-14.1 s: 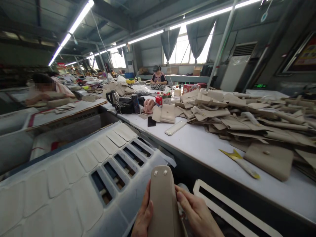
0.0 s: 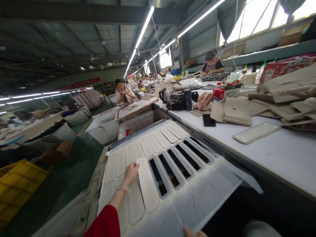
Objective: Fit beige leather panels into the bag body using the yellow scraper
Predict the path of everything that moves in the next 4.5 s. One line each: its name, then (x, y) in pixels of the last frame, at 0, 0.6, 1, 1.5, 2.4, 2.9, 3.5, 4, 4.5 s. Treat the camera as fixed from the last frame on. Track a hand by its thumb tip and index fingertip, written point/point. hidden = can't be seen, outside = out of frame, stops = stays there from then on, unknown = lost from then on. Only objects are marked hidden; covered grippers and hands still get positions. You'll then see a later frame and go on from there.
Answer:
rounded beige base panel: (147, 183) (141, 175) (162, 185) hidden hidden hidden hidden hidden hidden
left hand: (140, 164)/(139, 166) (130, 155)/(130, 157) unknown

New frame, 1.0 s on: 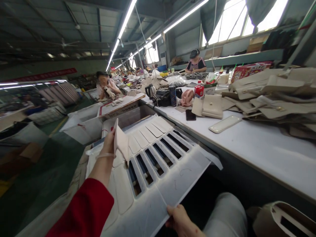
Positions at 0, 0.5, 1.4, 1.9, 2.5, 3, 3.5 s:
beige leather bag body: (276, 223) (276, 223) (276, 223) outside outside outside outside
rounded beige base panel: (145, 172) (291, 191) hidden outside outside outside outside
right hand: (164, 211)/(165, 211) (241, 192)/(254, 160) unknown

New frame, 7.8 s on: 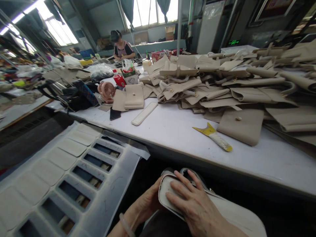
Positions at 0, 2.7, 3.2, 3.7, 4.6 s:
beige leather bag body: (197, 207) (221, 206) (218, 206) (210, 205) (205, 203)
rounded beige base panel: (207, 211) (213, 207) (214, 213) (207, 210) (205, 211)
left hand: (163, 181)/(173, 179) outside/(248, 233) outside/(253, 232) outside/(247, 232) outside
right hand: (182, 208)/(167, 200) outside/(303, 236) outside/(266, 214) unknown

